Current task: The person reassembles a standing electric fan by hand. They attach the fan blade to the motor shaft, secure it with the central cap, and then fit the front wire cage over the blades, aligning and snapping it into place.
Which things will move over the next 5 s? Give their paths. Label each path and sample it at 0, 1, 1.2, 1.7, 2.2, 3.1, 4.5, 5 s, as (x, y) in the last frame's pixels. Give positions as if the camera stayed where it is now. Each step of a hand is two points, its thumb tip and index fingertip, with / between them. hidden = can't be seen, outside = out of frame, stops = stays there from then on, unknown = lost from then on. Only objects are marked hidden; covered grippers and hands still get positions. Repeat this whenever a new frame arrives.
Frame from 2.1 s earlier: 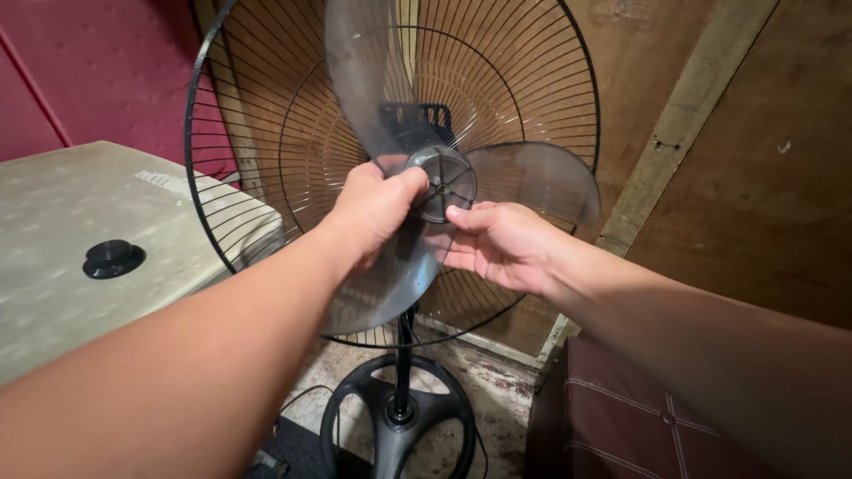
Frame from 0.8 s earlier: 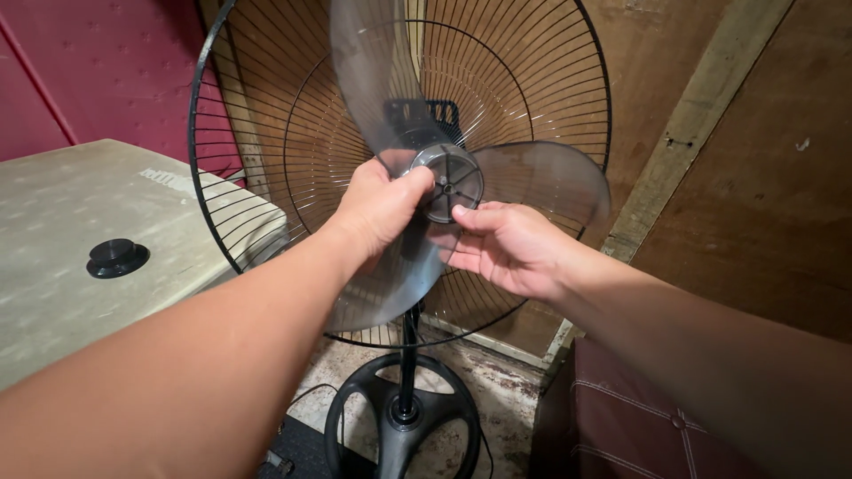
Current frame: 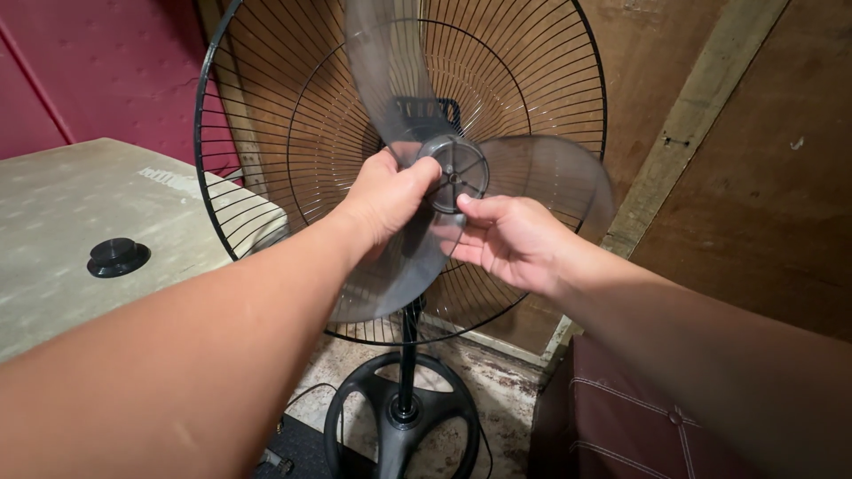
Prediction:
translucent gray fan blade: (451, 174) (457, 180) (462, 183) (462, 188) (525, 188) (482, 184) (463, 173) (458, 169)
left hand: (435, 168)/(435, 159) (445, 187)/(448, 168) (420, 165)/(439, 152) (413, 192)/(439, 148) (437, 168)/(460, 180) (465, 187)/(489, 184) (333, 128)/(332, 97) (238, 103)/(243, 60)
right hand: (463, 198)/(448, 202) (473, 204)/(457, 208) (475, 206)/(458, 209) (484, 208)/(467, 215) (538, 215)/(510, 212) (502, 211)/(481, 210) (475, 193)/(468, 200) (467, 190)/(452, 197)

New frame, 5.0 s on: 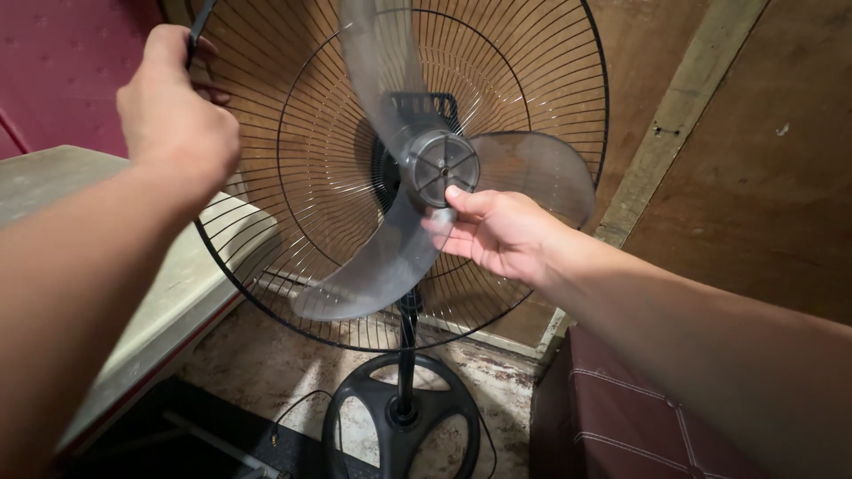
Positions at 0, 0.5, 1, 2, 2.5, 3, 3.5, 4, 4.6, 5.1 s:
translucent gray fan blade: (441, 168) (439, 167) (447, 178) (529, 202) (512, 195) (478, 204) (464, 213) stops
left hand: (201, 103)/(203, 57) (210, 118)/(221, 68) (202, 113)/(228, 73) (379, 193)/(390, 211) (444, 199)/(451, 209) (450, 211)/(473, 217) (458, 202)/(474, 206) (455, 199)/(473, 207) stops
right hand: (451, 189)/(436, 197) (447, 190)/(436, 196) (461, 200)/(452, 205) (541, 224)/(511, 221) (524, 218)/(494, 219) (498, 224)/(484, 232) (487, 229)/(469, 231) (496, 226)/(490, 227) (493, 227)/(483, 224) (489, 230)/(477, 227)

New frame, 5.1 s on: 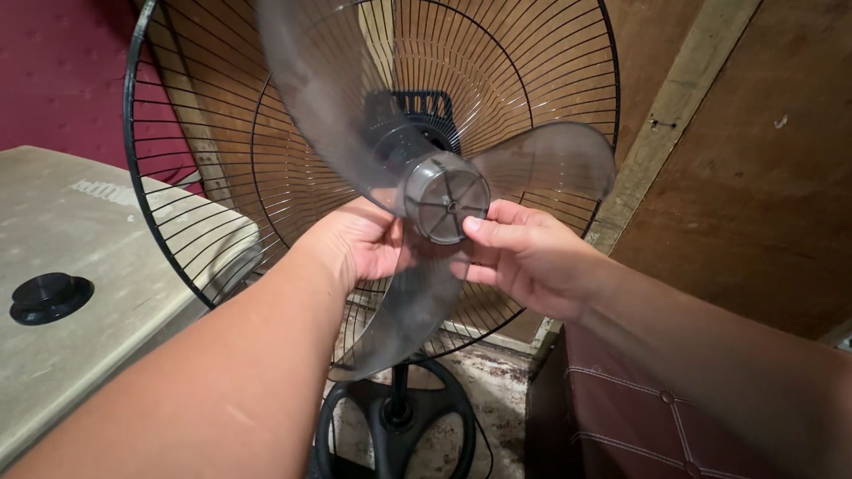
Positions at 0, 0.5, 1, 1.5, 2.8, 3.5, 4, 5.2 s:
translucent gray fan blade: (446, 198) (444, 192) (461, 236) (501, 312) (442, 190) (438, 185) (440, 189) (428, 188)
left hand: (435, 182)/(457, 191) (432, 182)/(454, 191) (420, 188)/(436, 195) (384, 201)/(423, 199) (420, 186)/(446, 200) (424, 194)/(448, 208) (434, 193)/(458, 201) (328, 165)/(394, 171)
right hand: (471, 220)/(458, 216) (471, 215)/(464, 211) (501, 270)/(499, 206) (539, 342)/(555, 292) (468, 217)/(441, 200) (458, 196)/(430, 193) (463, 205)/(431, 198) (452, 202)/(457, 183)

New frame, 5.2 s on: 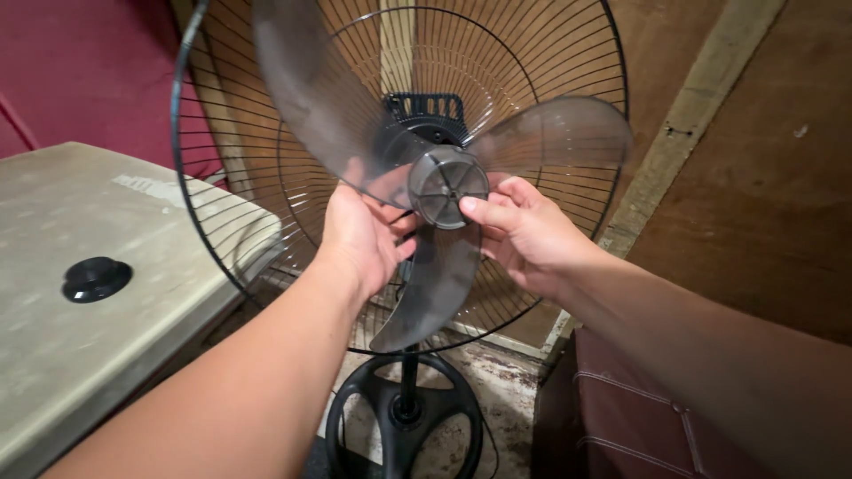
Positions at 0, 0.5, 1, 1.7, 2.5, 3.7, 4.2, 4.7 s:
translucent gray fan blade: (447, 188) (453, 186) (451, 186) (450, 191) (441, 184) (432, 182) (432, 184) (384, 189)
left hand: (357, 164)/(416, 171) (431, 186)/(426, 202) (437, 179)/(441, 194) (439, 177)/(438, 195) (216, 128)/(182, 43) (198, 166)/(230, 114) (191, 164)/(220, 114) (184, 178)/(80, 106)
right hand: (470, 201)/(475, 184) (477, 204)/(485, 207) (474, 202)/(480, 205) (473, 207)/(478, 209) (457, 211)/(475, 229) (448, 222)/(421, 132) (448, 225)/(425, 130) (449, 207)/(426, 114)

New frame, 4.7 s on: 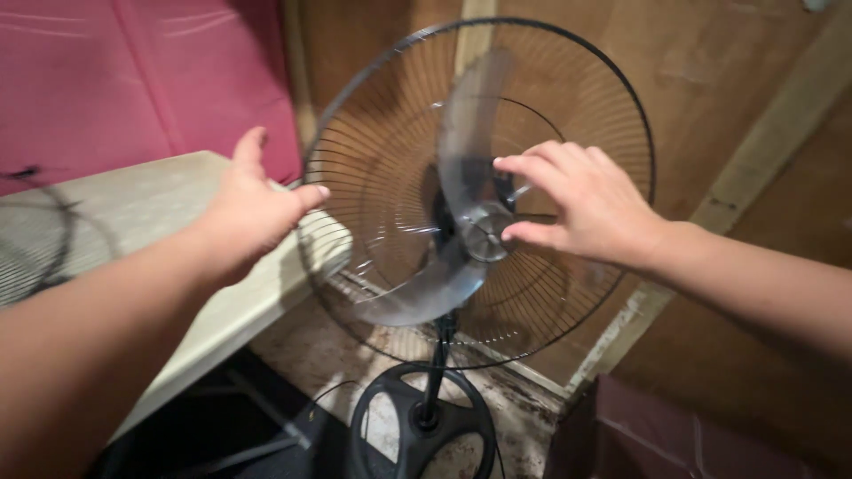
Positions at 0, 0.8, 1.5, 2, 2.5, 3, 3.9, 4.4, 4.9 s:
translucent gray fan blade: (485, 232) (485, 232) (485, 232) (485, 232) (485, 232) (513, 225) (503, 224) stops
black central cap: (234, 256) (234, 256) (274, 266) (259, 243) (557, 217) (535, 236) (517, 229) stops
left hand: (324, 190)/(263, 132) (67, 163)/(57, 126) (59, 183)/(66, 153) (133, 135)/(150, 109) (461, 165)/(443, 143) (493, 188)/(483, 180) (476, 199)/(474, 197) (466, 214)/(458, 195) (464, 210)/(463, 200)
right hand: (511, 238)/(504, 166) (218, 246)/(197, 211) (282, 276)/(258, 259) (260, 266)/(250, 223) (548, 230)/(568, 208) (520, 257)/(553, 227) (500, 251)/(545, 229) (501, 240)/(530, 222) (513, 235)/(526, 219)

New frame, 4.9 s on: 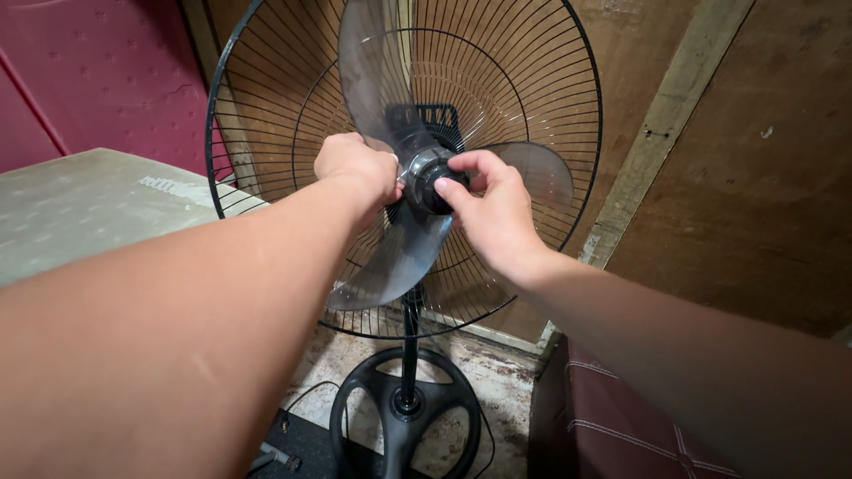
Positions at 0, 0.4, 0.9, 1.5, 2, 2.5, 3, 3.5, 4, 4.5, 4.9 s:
left hand: (388, 170)/(386, 161) (390, 169)/(388, 161) (393, 170)/(389, 163) (388, 165)/(387, 158) (387, 171)/(388, 163) (385, 170)/(389, 159) (386, 166)/(387, 160) (388, 166)/(389, 160) (393, 173)/(399, 178) (387, 171)/(385, 163) (384, 169)/(388, 169)
right hand: (442, 188)/(454, 171) (435, 198)/(456, 163) (438, 192)/(467, 169) (433, 194)/(460, 158) (437, 197)/(456, 165) (442, 188)/(460, 173) (444, 208)/(469, 156) (439, 187)/(471, 188) (433, 189)/(459, 160) (439, 190)/(454, 165) (448, 192)/(459, 168)

